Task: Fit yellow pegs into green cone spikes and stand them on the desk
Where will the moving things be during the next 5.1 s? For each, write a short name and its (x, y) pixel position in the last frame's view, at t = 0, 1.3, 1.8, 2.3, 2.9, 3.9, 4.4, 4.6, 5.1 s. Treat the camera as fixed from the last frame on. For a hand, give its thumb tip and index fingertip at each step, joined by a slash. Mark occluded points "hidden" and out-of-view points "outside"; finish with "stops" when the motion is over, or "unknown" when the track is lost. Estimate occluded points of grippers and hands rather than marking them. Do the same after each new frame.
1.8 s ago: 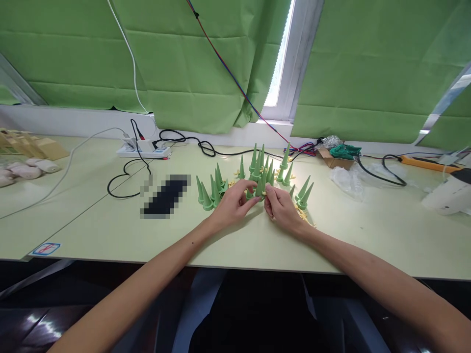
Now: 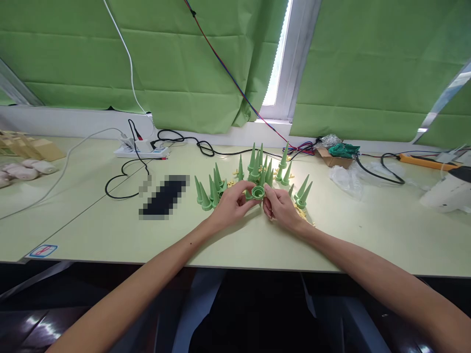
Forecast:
green cone spike: (258, 193) (256, 191) (258, 193) (255, 197) (255, 198) (255, 205) stops
left hand: (261, 200)/(255, 193) (260, 198)/(252, 204) (258, 201)/(257, 200) (254, 189)/(246, 205) (256, 189)/(251, 208) (259, 195)/(250, 214) (260, 196)/(250, 215) (260, 197)/(249, 215) (260, 196)/(252, 211)
right hand: (264, 184)/(271, 211) (262, 189)/(266, 209) (262, 185)/(271, 215) (258, 192)/(269, 208) (255, 202)/(270, 213) (254, 208)/(265, 219) stops

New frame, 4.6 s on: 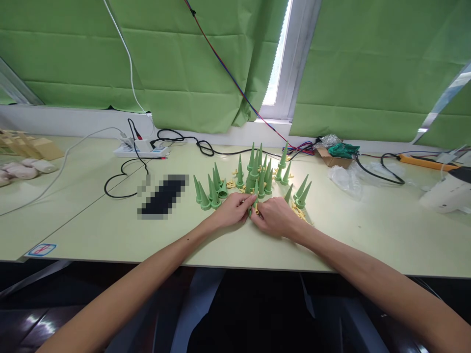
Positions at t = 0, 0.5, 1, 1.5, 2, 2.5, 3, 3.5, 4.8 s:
green cone spike: (253, 206) (254, 203) (252, 201) (247, 193) (247, 197) (247, 202) stops
small yellow peg: (256, 209) (257, 208) (255, 205) (255, 204) (255, 204) (255, 204) (255, 204) (255, 204) (253, 193)
left hand: (258, 196)/(248, 215) (258, 195)/(250, 211) (257, 194)/(251, 203) (250, 194)/(246, 194) (247, 206)/(252, 194) (239, 197)/(244, 195) (240, 196)/(244, 197) (244, 187)/(243, 187) (249, 190)/(249, 195)
right hand: (253, 210)/(264, 220) (252, 209)/(264, 218) (250, 207)/(261, 216) (258, 204)/(259, 208) (263, 199)/(257, 198) (271, 201)/(260, 199) (270, 202)/(263, 204) (264, 197)/(258, 196) (256, 195)/(253, 194)

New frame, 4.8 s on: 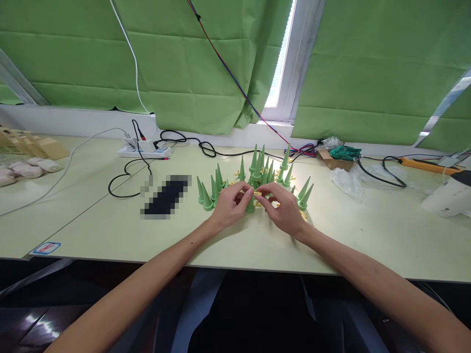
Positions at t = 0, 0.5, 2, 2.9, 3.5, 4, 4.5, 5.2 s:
green cone spike: (251, 205) (251, 205) (245, 188) (247, 191) stops
right hand: (259, 196)/(256, 195) (265, 188)/(265, 186) (264, 189)/(262, 189) (258, 194)/(256, 194) (258, 194)/(260, 204) (260, 192)/(265, 209) (258, 194)/(259, 196) (257, 197)/(266, 208)

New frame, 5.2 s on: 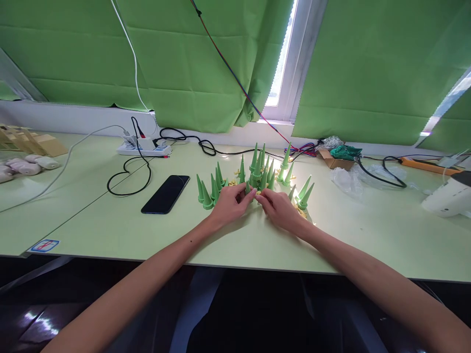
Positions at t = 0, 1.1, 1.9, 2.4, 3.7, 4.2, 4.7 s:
right hand: (257, 196)/(266, 207) (256, 197)/(266, 210) (257, 196)/(260, 201) (256, 197)/(258, 199) (259, 198)/(260, 199) (259, 197)/(261, 201) (258, 197)/(258, 198)

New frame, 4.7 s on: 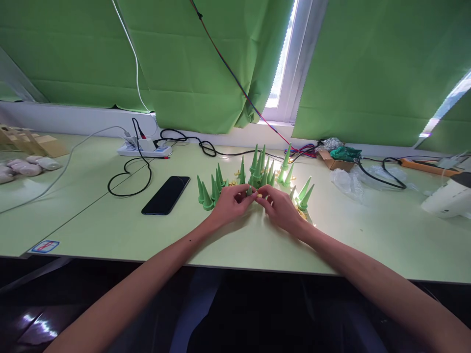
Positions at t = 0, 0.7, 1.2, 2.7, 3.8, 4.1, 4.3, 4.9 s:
green cone spike: (250, 193) (250, 195) (249, 192) (251, 192) (255, 193) (263, 174) (270, 168) (279, 181)
left hand: (258, 195)/(255, 199) (258, 196)/(255, 202) (257, 195)/(249, 205) (258, 196)/(245, 207) (256, 205)/(247, 205) (255, 204)/(242, 213) stops
right hand: (258, 198)/(258, 199) (259, 199)/(260, 202) (258, 199)/(260, 206) (262, 192)/(265, 199) (259, 188)/(260, 192) (269, 160)/(269, 165) (274, 152)/(276, 158) (283, 172)/(282, 179)

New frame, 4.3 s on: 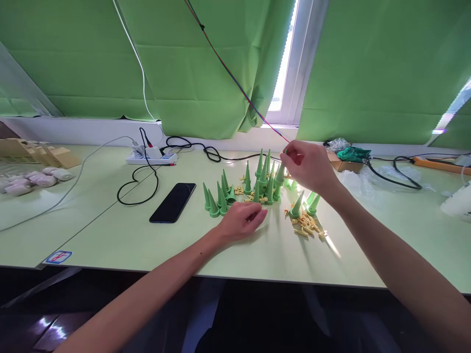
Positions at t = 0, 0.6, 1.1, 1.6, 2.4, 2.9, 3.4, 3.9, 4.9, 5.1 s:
green cone spike: (280, 174) (288, 186) (289, 189) (289, 189) (289, 189) hidden hidden hidden hidden hidden
green cone spike: (297, 207) (297, 207) (297, 207) (297, 207) (296, 207) (265, 207) (258, 206) (257, 202) (260, 206) (260, 206)
left hand: (265, 211)/(251, 222) (268, 213)/(252, 223) (269, 214)/(253, 225) (269, 215)/(253, 225) (270, 215)/(254, 225) (269, 216)/(261, 215) (264, 214)/(256, 219) (263, 212)/(259, 213) (251, 192)/(249, 207) (257, 198)/(246, 213)
right hand: (283, 156)/(285, 162) (292, 176)/(291, 183) (290, 175)/(289, 178) (296, 174)/(296, 181) (306, 193)/(304, 199) (266, 193)/(263, 200) (262, 198)/(258, 193) (272, 191)/(273, 197) (285, 209)/(296, 214) (294, 217)/(306, 216)

